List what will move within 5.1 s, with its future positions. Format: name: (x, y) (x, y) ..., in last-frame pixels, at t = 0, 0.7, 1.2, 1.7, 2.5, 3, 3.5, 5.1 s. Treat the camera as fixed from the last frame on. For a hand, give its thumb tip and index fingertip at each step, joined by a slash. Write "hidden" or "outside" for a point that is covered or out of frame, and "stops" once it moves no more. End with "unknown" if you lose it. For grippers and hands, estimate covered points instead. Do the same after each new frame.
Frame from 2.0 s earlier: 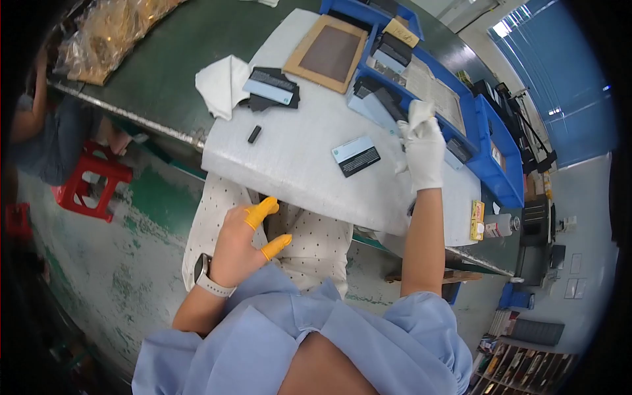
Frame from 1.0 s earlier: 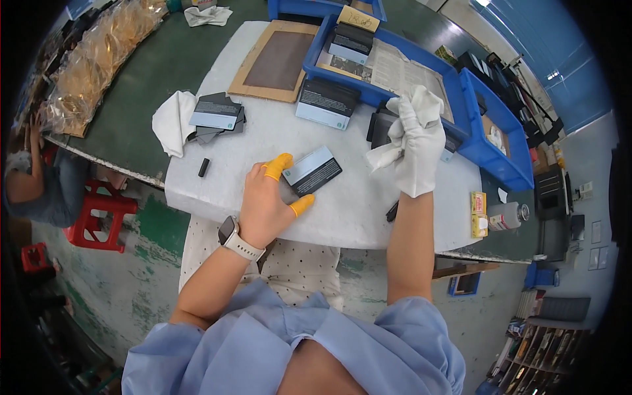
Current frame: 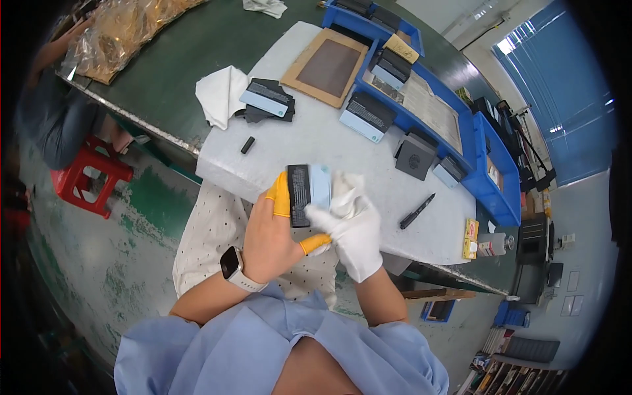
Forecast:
black and light blue card: (309, 195) (310, 231) (316, 242) (299, 226) (321, 182) stops
white wiping cloth: (345, 195) (384, 192) (364, 190) (380, 211) (388, 241) (352, 229) (375, 234) (499, 265)
left hand: (317, 231)/(286, 176) (294, 255)/(298, 202) (296, 266)/(310, 216) (285, 253)/(289, 201) (344, 238)/(351, 194) (317, 202)/(318, 202) (343, 232)/(341, 216) (310, 196)/(309, 159)
right hand: (315, 194)/(338, 166) (354, 184)/(367, 169) (342, 180)/(348, 166) (365, 202)/(369, 175) (397, 237)/(383, 210) (396, 213)/(367, 200) (417, 239)/(367, 212) (507, 244)/(506, 240)

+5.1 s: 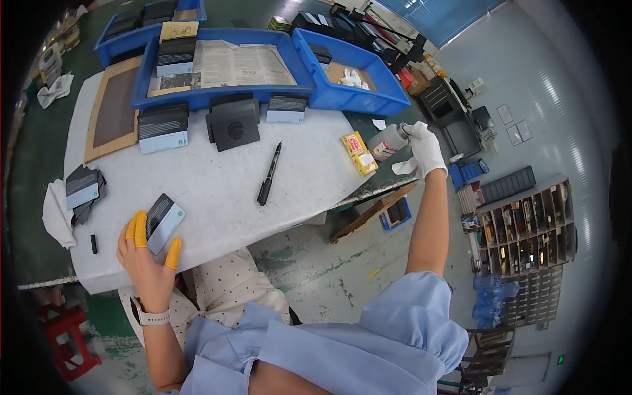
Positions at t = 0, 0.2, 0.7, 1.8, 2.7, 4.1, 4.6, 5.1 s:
black and light blue card: (162, 222) (162, 222) (161, 222) (169, 253) (168, 253) (162, 248) stops
white wiping cloth: (410, 153) (397, 159) (374, 178) (214, 261) (209, 264) (214, 252) (226, 268) (225, 243)
left hand: (164, 237)/(135, 210) (163, 240)/(133, 213) (166, 239)/(133, 212) (158, 281)/(145, 239) (156, 276)/(144, 239) (154, 270)/(135, 239) (154, 273)/(136, 240) (156, 275)/(137, 241)
right hand: (405, 129)/(402, 126) (390, 136)/(386, 133) (362, 153)/(359, 152) (215, 267)/(191, 257) (211, 269)/(191, 259) (215, 260)/(186, 246) (229, 270)/(201, 262) (207, 256)/(191, 235)

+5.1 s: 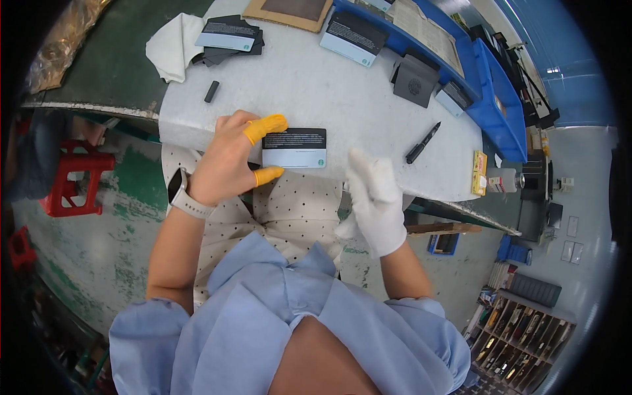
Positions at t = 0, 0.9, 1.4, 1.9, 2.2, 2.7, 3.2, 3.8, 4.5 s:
black and light blue card: (294, 148) (309, 190) (289, 179) (297, 158) (283, 171) (280, 197) (279, 187) (266, 186) (277, 175)
white wiping cloth: (370, 181) (359, 157) (391, 155) (321, 194) (317, 178) (371, 133) (342, 144) (368, 135) (332, 134)
left hand: (267, 167)/(276, 123) (288, 216)/(279, 154) (268, 211)/(234, 149) (288, 203)/(249, 147) (275, 203)/(239, 139) (272, 224)/(244, 146) (269, 217)/(244, 165) (260, 216)/(232, 166) (264, 212)/(225, 161)
right hand: (339, 182)/(340, 153) (323, 145)/(332, 116) (340, 140)/(368, 106) (272, 183)/(289, 155) (281, 159)/(293, 140) (340, 103)/(347, 107) (307, 132)/(320, 110) (331, 127)/(351, 106) (293, 144)/(303, 114)

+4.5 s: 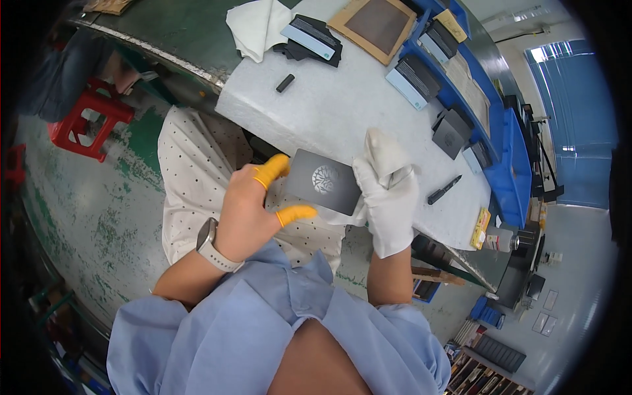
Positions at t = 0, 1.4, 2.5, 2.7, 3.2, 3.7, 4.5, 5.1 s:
black and light blue card: (324, 182) (312, 214) (330, 132) stops
white wiping cloth: (383, 161) (350, 173) (384, 154) (365, 153) (366, 159) (366, 163) (363, 180) (325, 163)
left hand: (301, 213)/(278, 153) (318, 245)/(295, 169) (314, 156)/(298, 113) (313, 153)/(296, 112) (310, 152)/(295, 113) (308, 151)/(296, 113) (288, 157)/(299, 112) (285, 155)/(298, 113)
right hand: (348, 158)/(362, 135) (316, 180)/(334, 144) (355, 146)/(370, 120) (339, 151)/(340, 129) (348, 155)/(337, 141) (341, 161)/(330, 143) (346, 177)/(340, 154) (309, 176)/(296, 149)

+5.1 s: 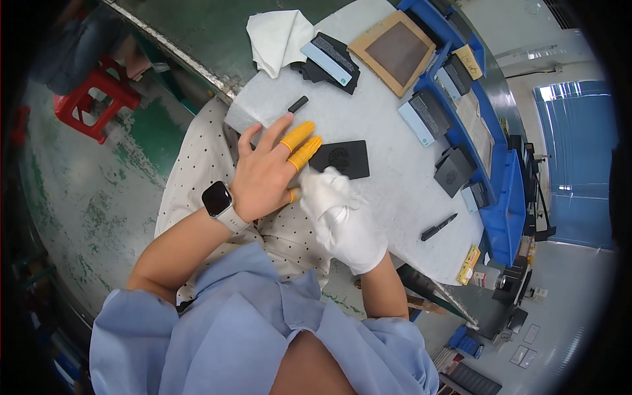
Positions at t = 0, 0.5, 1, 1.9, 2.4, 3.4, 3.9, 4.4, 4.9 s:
white wiping cloth: (326, 196) (332, 187) (336, 196) (361, 217) (373, 231) (418, 212) (458, 227) (469, 226) (386, 164)
black marker pen: (438, 227) (438, 227) (438, 227) (438, 227) (438, 227) (438, 227) (434, 230) (463, 235) (376, 178)
left hand: (285, 179)/(305, 139) (286, 182)/(300, 141) (291, 194)/(300, 139) (293, 202)/(303, 143) (297, 194)/(307, 142) (301, 195)/(309, 140) (304, 189)/(305, 139) stops
right hand: (308, 206)/(299, 177) (315, 185)/(309, 162) (318, 195)/(313, 167) (332, 220)/(325, 194) (356, 226)/(349, 206) (417, 202)/(432, 179) (445, 225)/(446, 222) (450, 217)/(452, 216) (359, 177)/(353, 159)

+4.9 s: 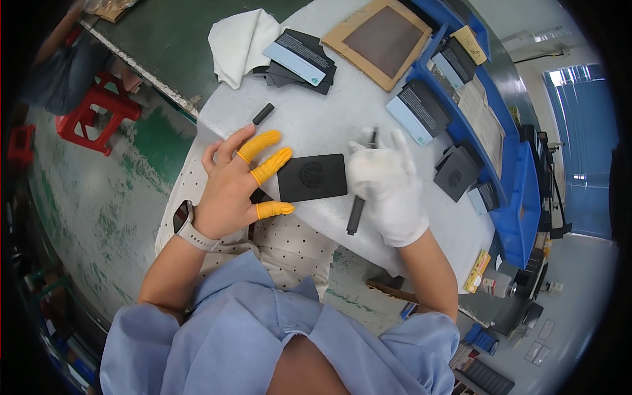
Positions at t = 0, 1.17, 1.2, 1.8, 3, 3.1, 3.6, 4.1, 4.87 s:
white wiping cloth: (374, 171) (361, 170) (361, 170) (360, 170) (367, 196) (379, 191) (320, 192) (318, 188) (337, 178)
black marker pen: (361, 188) (387, 196) (387, 196) (387, 194) (388, 215) (385, 204) (324, 218) (338, 216) (350, 199)
left hand: (283, 204)/(279, 152) (288, 203)/(280, 149) (288, 203)/(280, 149) (286, 202)/(280, 151) (288, 203)/(285, 149) (286, 205)/(283, 149) (285, 201)/(275, 133) stops
right hand: (342, 187)/(336, 166) (332, 186)/(337, 173) (332, 185)/(337, 173) (335, 183)/(338, 171) (330, 209)/(337, 181) (345, 199)/(344, 181) (301, 210)/(283, 187) (303, 207)/(292, 183) (317, 189)/(305, 169)

